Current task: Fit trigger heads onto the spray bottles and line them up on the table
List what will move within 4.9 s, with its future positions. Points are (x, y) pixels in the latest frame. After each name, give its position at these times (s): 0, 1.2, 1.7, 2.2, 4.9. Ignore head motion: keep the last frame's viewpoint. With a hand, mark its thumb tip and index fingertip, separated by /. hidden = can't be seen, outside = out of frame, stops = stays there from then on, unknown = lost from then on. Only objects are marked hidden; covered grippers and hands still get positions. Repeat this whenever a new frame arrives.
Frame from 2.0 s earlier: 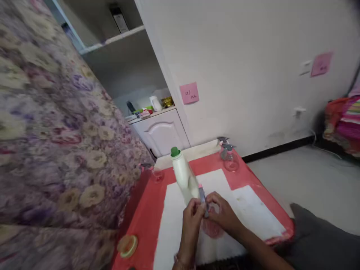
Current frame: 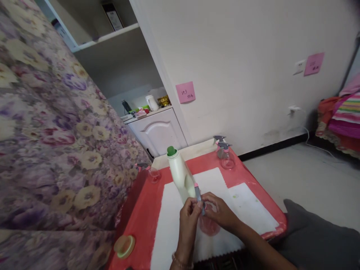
pink spray bottle with grey trigger: (209, 223) (205, 221) (195, 230) (172, 231) (148, 185)
left hand: (202, 202)/(203, 205) (211, 227)/(199, 209) (199, 235)/(189, 216) (176, 231)/(163, 222) (156, 187)/(143, 186)
right hand: (201, 211)/(200, 207) (212, 233)/(208, 210) (210, 242)/(204, 220) (211, 244)/(203, 233) unknown

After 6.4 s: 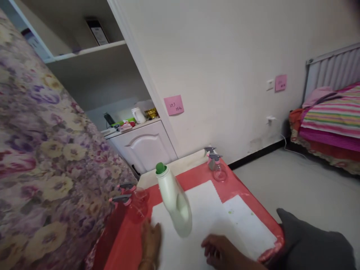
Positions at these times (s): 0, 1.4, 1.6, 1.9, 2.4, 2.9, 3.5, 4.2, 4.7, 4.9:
pink spray bottle body: (219, 173) (223, 169) (232, 165) (230, 183) (221, 211) (210, 250) stops
grey and pink trigger head: (215, 157) (221, 154) (233, 148) (228, 162) (216, 190) (200, 227) (201, 227) (198, 228) (197, 230) (197, 226)
left hand: (155, 223)/(149, 217) (164, 230)/(162, 223) (165, 229)/(164, 222) (166, 229)/(166, 222) (177, 253)/(178, 247) (209, 266)/(199, 244) (219, 254)/(201, 230) (209, 253)/(202, 225) (197, 229)/(203, 223) (200, 231)/(205, 225)
right hand: (210, 259)/(202, 247) (220, 173)/(226, 162) (229, 169)/(236, 157) (227, 190)/(231, 173) unknown

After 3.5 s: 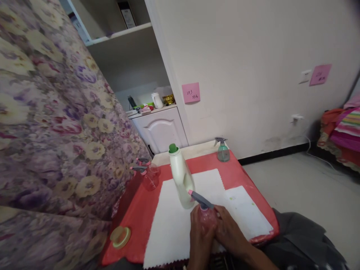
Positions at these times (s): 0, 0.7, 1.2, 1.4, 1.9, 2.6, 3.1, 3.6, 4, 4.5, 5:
grey and pink trigger head: (201, 200) (199, 200) (198, 199) (198, 197) (198, 196) (199, 197) (199, 197) (198, 196) (199, 195) stops
left hand: (214, 224)/(201, 204) (206, 219)/(203, 200) (198, 199)/(203, 197) (200, 201)/(205, 199) (200, 201)/(205, 198) (200, 201)/(205, 199) (201, 202)/(206, 202) (200, 202)/(204, 200) (200, 197)/(197, 192) (200, 197)/(199, 193) (201, 197)/(200, 194)
right hand: (212, 225)/(210, 209) (207, 230)/(207, 203) (206, 228)/(205, 202) (206, 230)/(204, 202) (207, 229)/(203, 201) (207, 230)/(203, 202) (207, 231)/(203, 202) (200, 208)/(202, 205) (200, 206)/(203, 206) (199, 210)/(199, 205) (199, 210)/(200, 202)

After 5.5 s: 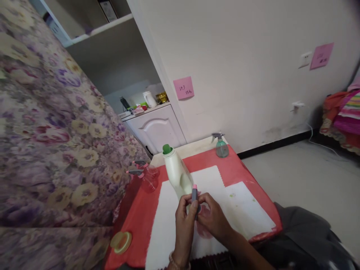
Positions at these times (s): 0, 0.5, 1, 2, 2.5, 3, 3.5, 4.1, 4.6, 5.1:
grey and pink trigger head: (195, 197) (195, 196) (195, 195) (195, 196) (194, 197) (193, 198) (193, 203) (188, 200) (179, 201) (179, 203)
left hand: (197, 201)/(197, 197) (196, 201)/(196, 197) (197, 200)/(196, 197) (197, 200)/(196, 196) (196, 201)/(194, 196) (195, 201)/(192, 194) (199, 213)/(199, 204) (197, 211)/(197, 204) (190, 213)/(186, 201) (188, 216)/(186, 201)
right hand: (197, 213)/(198, 204) (199, 214)/(199, 207) (198, 215)/(197, 208) (195, 216)/(196, 207) (196, 214)/(195, 209) (194, 217)/(195, 209) (195, 215)/(194, 210) (203, 240)/(201, 201) stops

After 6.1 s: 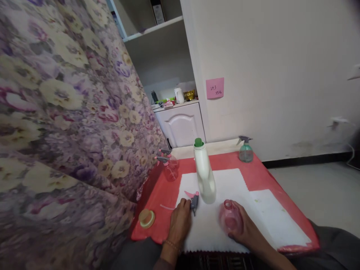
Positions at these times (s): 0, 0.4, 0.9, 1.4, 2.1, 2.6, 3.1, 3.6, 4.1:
pink spray bottle body: (231, 218) (231, 219) (229, 215) (222, 181) (215, 140) (213, 136) (212, 134) stops

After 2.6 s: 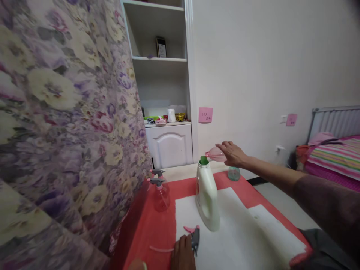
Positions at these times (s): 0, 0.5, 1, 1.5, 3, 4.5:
right hand: (228, 159)/(216, 146) (227, 157)/(215, 144) (228, 155)/(214, 144) (229, 154)/(214, 144) (229, 151)/(214, 143) (225, 147)/(210, 142)

